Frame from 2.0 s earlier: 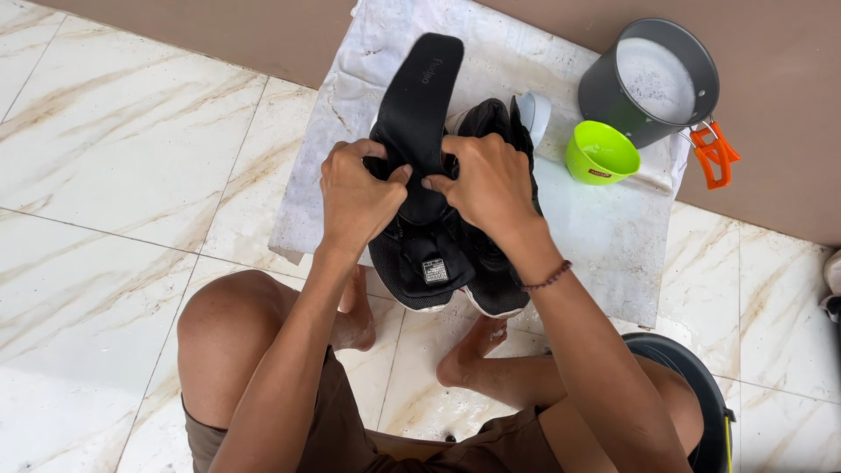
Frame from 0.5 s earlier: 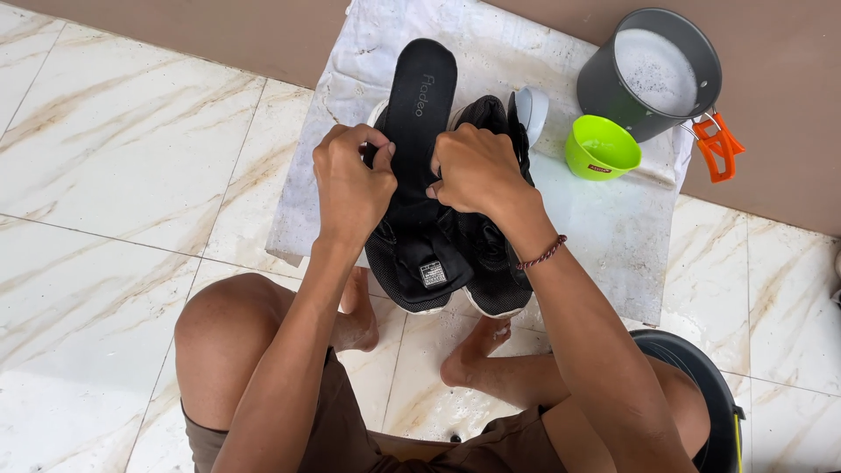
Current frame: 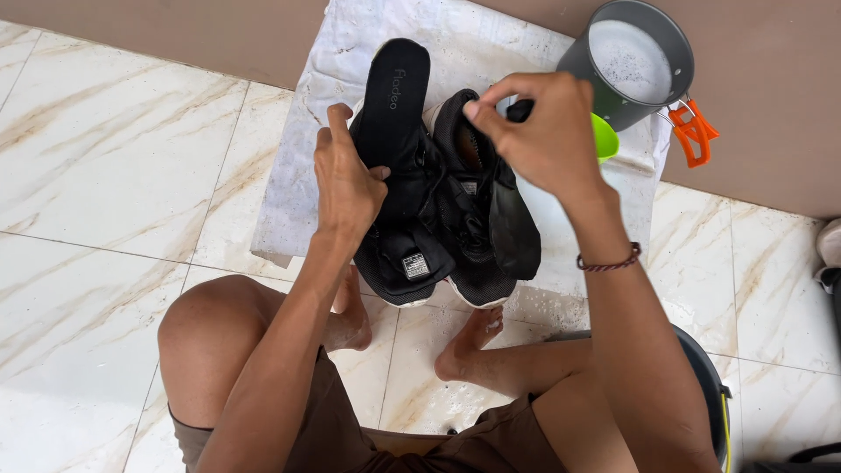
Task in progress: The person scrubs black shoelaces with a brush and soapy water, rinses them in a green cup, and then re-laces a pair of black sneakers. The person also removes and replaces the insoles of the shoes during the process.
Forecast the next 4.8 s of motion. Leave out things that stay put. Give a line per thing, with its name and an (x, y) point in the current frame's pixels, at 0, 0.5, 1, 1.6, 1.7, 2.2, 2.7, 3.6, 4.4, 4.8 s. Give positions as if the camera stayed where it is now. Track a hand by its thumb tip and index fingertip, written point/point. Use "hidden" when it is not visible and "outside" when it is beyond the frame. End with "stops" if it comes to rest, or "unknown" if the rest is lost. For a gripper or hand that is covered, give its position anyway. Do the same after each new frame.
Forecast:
black insole with Fladeo logo: (392, 116) (383, 90) stops
wrinkled black insole: (514, 226) (517, 213) (582, 174) (496, 85) (475, 90) (465, 109) (484, 108) (493, 148) (471, 142) (477, 142)
black mesh sneaker: (397, 226) (365, 189) stops
black mesh sneaker: (473, 204) (473, 204) (486, 209) (477, 215) (480, 216) (481, 211) (480, 216) stops
black shoelace: (519, 110) (543, 209) (619, 184) hidden hidden hidden hidden hidden hidden hidden
black shoelace: (519, 110) (543, 209) (619, 184) hidden hidden hidden hidden hidden hidden hidden
left hand: (372, 178)/(353, 118) (422, 143)/(432, 118) (473, 242)/(478, 192) (461, 283)/(500, 233) (468, 270)/(497, 225) (485, 245)/(477, 232) (459, 181)/(436, 140) (442, 193)/(453, 181) (447, 211)/(434, 195) (448, 207)/(436, 160)
right hand: (463, 106)/(473, 114) (503, 163)/(557, 186) (575, 128)/(568, 108) (487, 99)/(493, 91) (472, 104)/(481, 104) (465, 124)/(487, 101) (479, 148)/(481, 118) (503, 194)/(489, 171) (482, 197)/(494, 155) (505, 176)/(524, 185)

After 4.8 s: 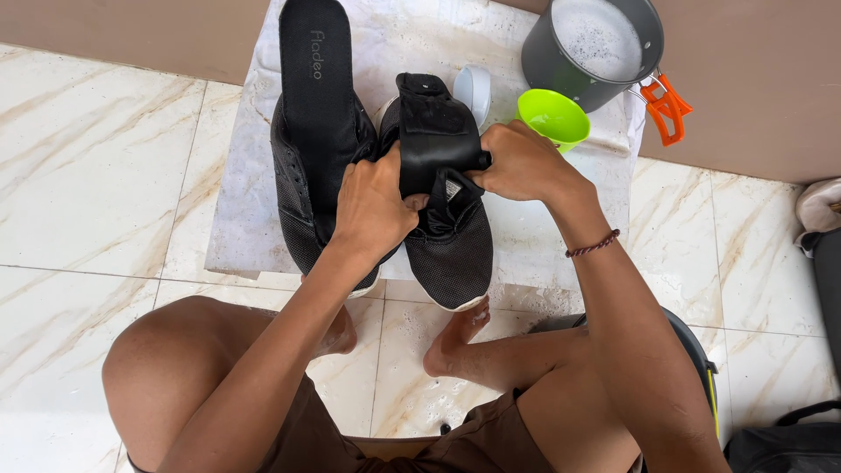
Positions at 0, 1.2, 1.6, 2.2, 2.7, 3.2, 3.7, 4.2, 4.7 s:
wrinkled black insole: (435, 134) (439, 139) (444, 137) (439, 140) (426, 131) (434, 133) (432, 125) (434, 122) (426, 110)
black shoelace: hidden hidden hidden hidden hidden hidden hidden (467, 177) (501, 224)
black shoelace: hidden hidden hidden hidden hidden hidden hidden (466, 177) (500, 224)
left hand: (415, 203)/(398, 154) (450, 287)/(478, 285) (444, 208)/(449, 211) (430, 163)/(388, 112) (409, 189)/(402, 119) (428, 202)/(415, 108) (443, 213)/(422, 111) (417, 188)/(391, 111) (362, 178)/(354, 136)
right hand: (471, 167)/(491, 176) (450, 184)/(493, 182) (458, 198)/(480, 197) (449, 210)/(486, 208) (476, 187)/(499, 195) (475, 182)/(491, 195) (473, 180)/(488, 193) (446, 192)/(455, 196) (470, 270)/(496, 248)

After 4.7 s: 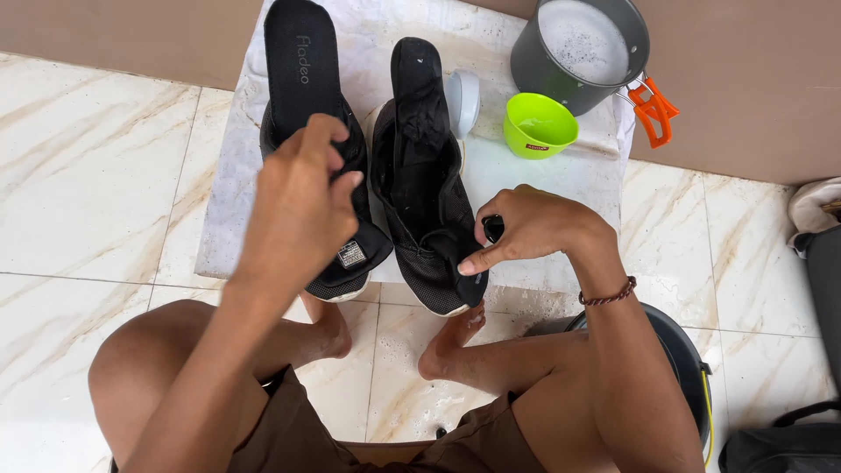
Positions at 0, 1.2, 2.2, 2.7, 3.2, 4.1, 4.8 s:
black mesh sneaker: (344, 217) (322, 216) (312, 202) stops
black shoelace: (493, 229) (475, 170) (432, 170) (443, 154) (402, 140) (462, 137) (473, 168)
black shoelace: (493, 229) (468, 178) (432, 191) (525, 182) (501, 208) stops
left hand: (354, 184)/(345, 143) (317, 145)/(315, 145) (443, 198)/(436, 144) (388, 122)/(388, 121) (392, 123)/(390, 118) (416, 172)/(418, 160) (447, 230)/(443, 215)
right hand: (462, 275)/(488, 253) (457, 176)/(464, 177) (443, 147)/(423, 130) (506, 133)/(507, 129) (490, 138)/(488, 111) (520, 95)/(518, 89) (504, 164)/(512, 158)

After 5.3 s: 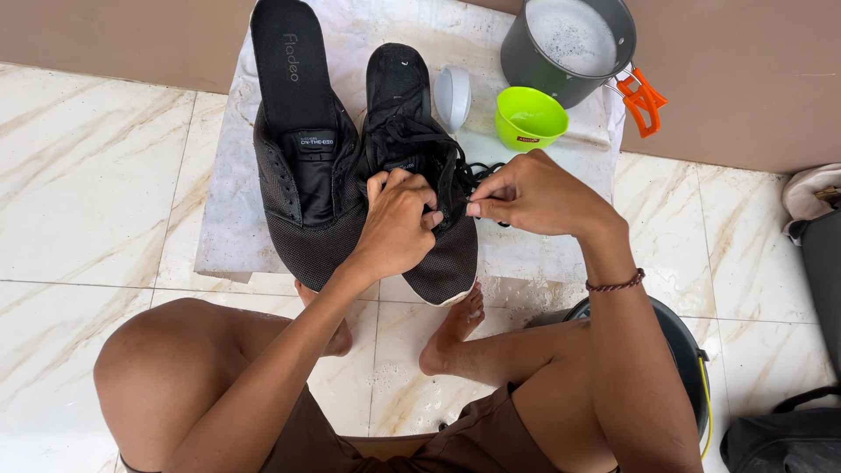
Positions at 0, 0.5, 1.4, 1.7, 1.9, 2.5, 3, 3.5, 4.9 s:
black shoelace: (453, 168) (452, 173) (451, 169) (455, 210) (452, 213) (411, 177) (425, 209) (425, 177) (414, 206)
left hand: (438, 218)/(434, 219) (442, 213)/(436, 218) (433, 227)/(434, 226) (426, 220)/(433, 212) (416, 208)/(422, 209) (389, 156)/(396, 174) (407, 214)/(393, 244) (394, 231)/(396, 252) (391, 238)/(400, 231)
right hand: (478, 208)/(468, 214) (465, 232)/(460, 238) (452, 231)/(448, 229) (441, 209)/(454, 223) (442, 206)/(456, 222) (420, 194)/(402, 170) (429, 208)/(417, 210) (424, 227)/(411, 233) (415, 223)/(402, 212)

